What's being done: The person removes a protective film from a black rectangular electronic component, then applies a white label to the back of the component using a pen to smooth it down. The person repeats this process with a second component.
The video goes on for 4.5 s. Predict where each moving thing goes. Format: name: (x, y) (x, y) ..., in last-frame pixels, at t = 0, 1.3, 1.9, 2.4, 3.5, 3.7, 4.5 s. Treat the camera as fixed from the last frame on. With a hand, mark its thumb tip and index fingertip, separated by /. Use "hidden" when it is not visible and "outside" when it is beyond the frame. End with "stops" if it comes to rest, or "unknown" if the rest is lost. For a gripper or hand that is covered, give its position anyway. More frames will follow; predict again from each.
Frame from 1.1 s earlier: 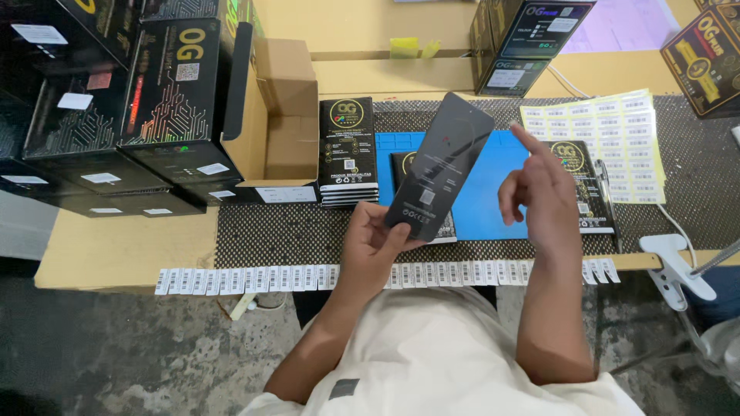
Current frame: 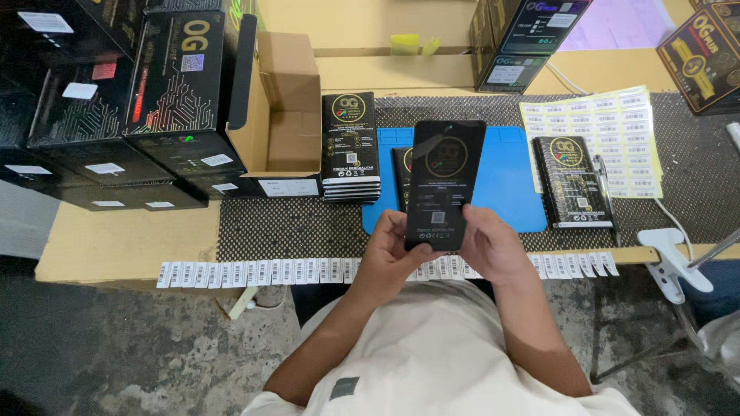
black phone display with orange flex cable: (443, 185) (432, 236) (440, 221) (442, 178) (449, 196) (457, 201) (436, 201)
small white barcode label: hidden hidden hidden hidden (549, 265) (472, 221) (429, 215)
left hand: (431, 245)/(414, 231) (427, 204)/(418, 145) (430, 180)/(409, 128) (425, 219)/(428, 182) (440, 275)/(441, 201) (433, 276)/(428, 210) (431, 277)/(425, 198)
right hand: (464, 208)/(440, 213) (443, 253)/(431, 232) (448, 236)/(441, 222) (449, 244)/(457, 204) (515, 257)/(525, 253) (459, 214)/(482, 216) (500, 202)/(537, 175)

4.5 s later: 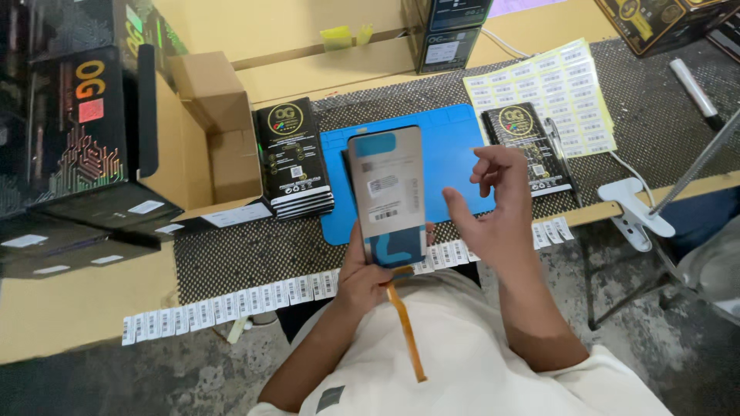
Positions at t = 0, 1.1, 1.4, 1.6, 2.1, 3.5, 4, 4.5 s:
black phone display with orange flex cable: (390, 196) (361, 194) (361, 197) (361, 196) (388, 195) (403, 211) (403, 211) (386, 209)
small white barcode label: (385, 213) (359, 210) (358, 211) (360, 210) (384, 209) (398, 226) (397, 228) (381, 224)
clear pen with black grip: (562, 161) (562, 161) (564, 162) (570, 172) (552, 244) (510, 250) (511, 252) (565, 205)
left hand: (399, 274)/(378, 196) (376, 271)/(355, 198) (373, 276)/(352, 199) (373, 274)/(354, 201) (399, 252)/(372, 193) (395, 274)/(387, 219) (394, 279)/(387, 223) (391, 268)/(376, 206)
right hand: (451, 187)/(480, 154) (570, 211)/(578, 150) (571, 190)/(572, 157) (589, 196)/(579, 178) (474, 243)/(480, 230) (417, 235)/(433, 240) (416, 237)/(432, 241) (471, 208)/(491, 227)

